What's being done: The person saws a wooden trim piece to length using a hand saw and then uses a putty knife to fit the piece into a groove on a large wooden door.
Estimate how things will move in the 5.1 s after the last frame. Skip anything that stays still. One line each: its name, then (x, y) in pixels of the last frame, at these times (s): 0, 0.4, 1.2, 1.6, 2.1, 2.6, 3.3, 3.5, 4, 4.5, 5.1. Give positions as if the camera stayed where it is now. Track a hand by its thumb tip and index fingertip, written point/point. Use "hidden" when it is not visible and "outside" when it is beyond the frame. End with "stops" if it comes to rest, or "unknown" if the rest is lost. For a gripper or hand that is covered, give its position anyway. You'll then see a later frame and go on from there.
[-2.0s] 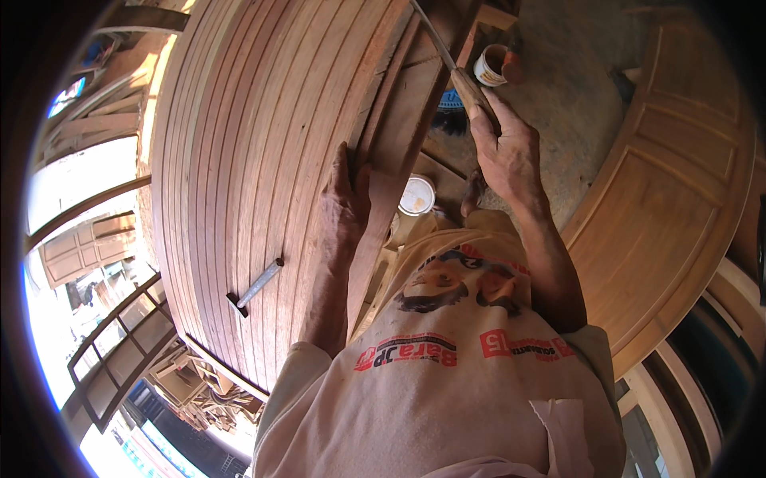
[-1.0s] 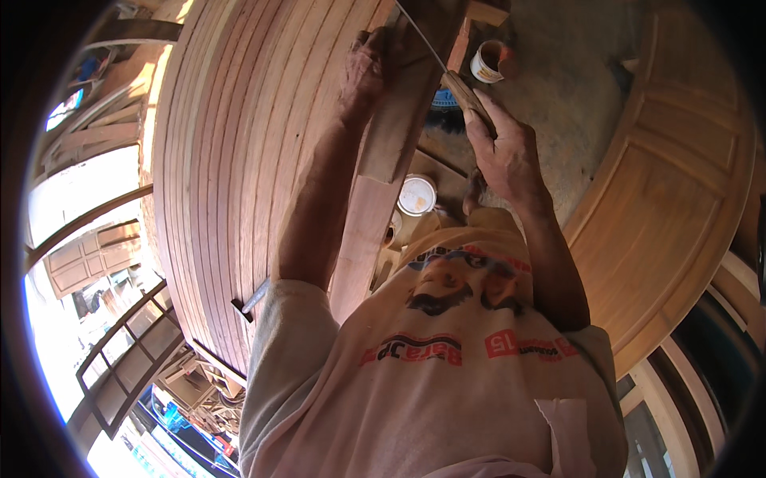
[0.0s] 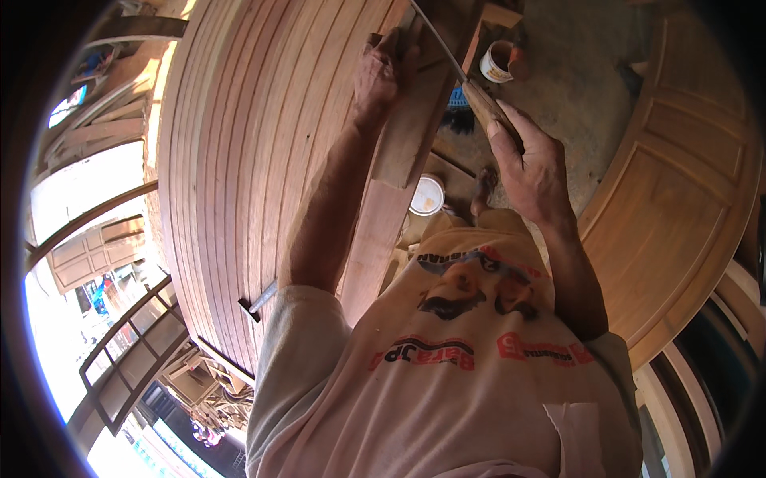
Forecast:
hand saw with wooden handle: (460, 72) (447, 52) (442, 46) (452, 62) (462, 75) (431, 29) (440, 39) (456, 72) (465, 79) (433, 29) (460, 78)
right hand: (495, 121)/(493, 100) (479, 104)/(480, 103) (469, 89)/(469, 88) (482, 112)/(483, 109) (483, 122)/(483, 116) (455, 68)/(458, 61) (463, 83)/(466, 70) (487, 128)/(488, 106) (489, 140)/(491, 132) (456, 72)/(460, 68) (491, 130)/(494, 129)

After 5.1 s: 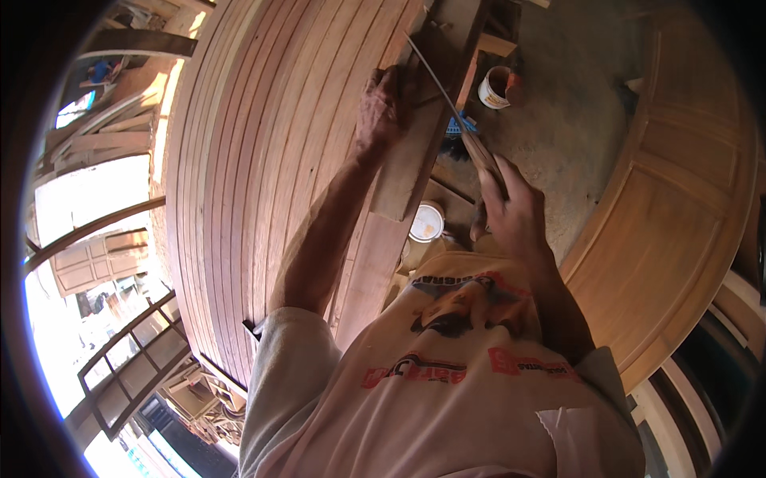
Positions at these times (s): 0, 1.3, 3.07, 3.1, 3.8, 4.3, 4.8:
hand saw with wooden handle: (457, 117) (441, 120) (437, 48) stops
long thin wooden trim strip: (400, 69) (383, 127) (597, 62) (597, 58) outside outside hidden
left hand: (410, 85)/(402, 71) (387, 177)/(346, 145) (574, 136)/(565, 145) (575, 131)/(566, 142) (592, 13)/(592, 13) outside unknown
right hand: (485, 168)/(489, 166) (470, 182)/(478, 152) (631, 7)/(613, 8) (629, 4)/(612, 5) outside outside outside

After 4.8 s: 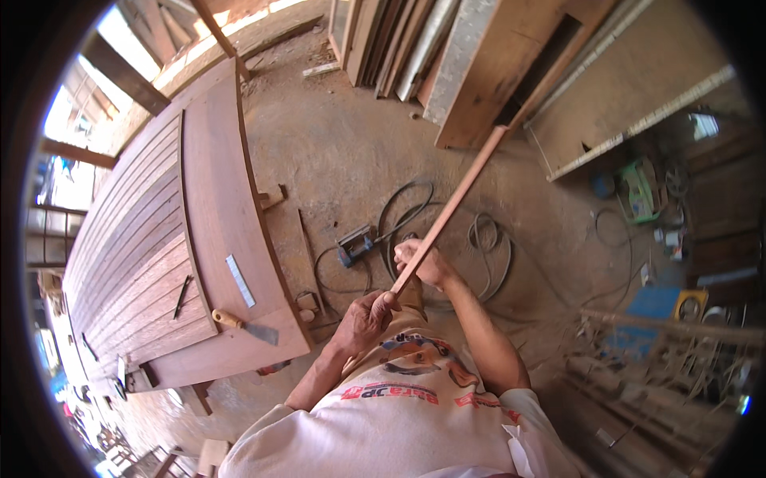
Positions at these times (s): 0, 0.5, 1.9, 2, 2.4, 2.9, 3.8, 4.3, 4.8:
long thin wooden trim strip: (443, 219) (449, 78) (341, 60) (330, 46) (290, 15) (224, 22) (118, 125) (99, 176) (93, 225)
left hand: (390, 292)/(395, 310) (415, 112)/(420, 138) (345, 66)/(345, 80) (336, 65)/(338, 79) (311, 42)/(320, 56) (270, 43)/(276, 60) (147, 99)/(153, 119) (151, 128)/(147, 142) (114, 189)/(112, 201)
right hand: (398, 250)/(396, 255) (441, 69)/(417, 78) outside outside outside outside/(192, 9) (120, 125)/(122, 133) (86, 187)/(87, 194) (88, 240)/(83, 244)

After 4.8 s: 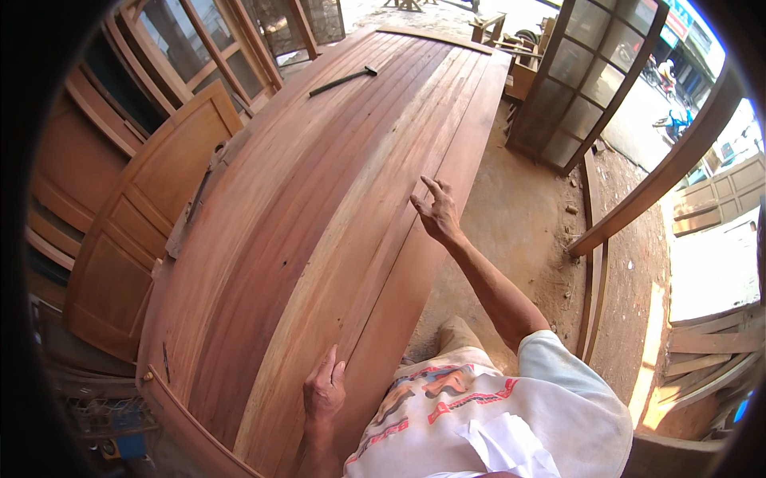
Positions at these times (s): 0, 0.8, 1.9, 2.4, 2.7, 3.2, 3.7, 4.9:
long thin wooden trim strip: (393, 245) (437, 163) (450, 139) (453, 138) (453, 138) (451, 140) (456, 127) (482, 71)
left hand: (342, 364)/(333, 346) (401, 230)/(395, 228) (418, 212)/(412, 200) (423, 212)/(417, 196) (425, 210)/(419, 195) (426, 209)/(418, 197) (429, 172)/(421, 168) (481, 85)/(478, 79)
right hand: (412, 198)/(427, 174) (469, 124)/(465, 112) (462, 112)/(462, 104) (464, 109)/(466, 102) (465, 110)/(467, 101) (463, 113)/(466, 103) (465, 108)/(466, 100) (497, 69)/(492, 61)

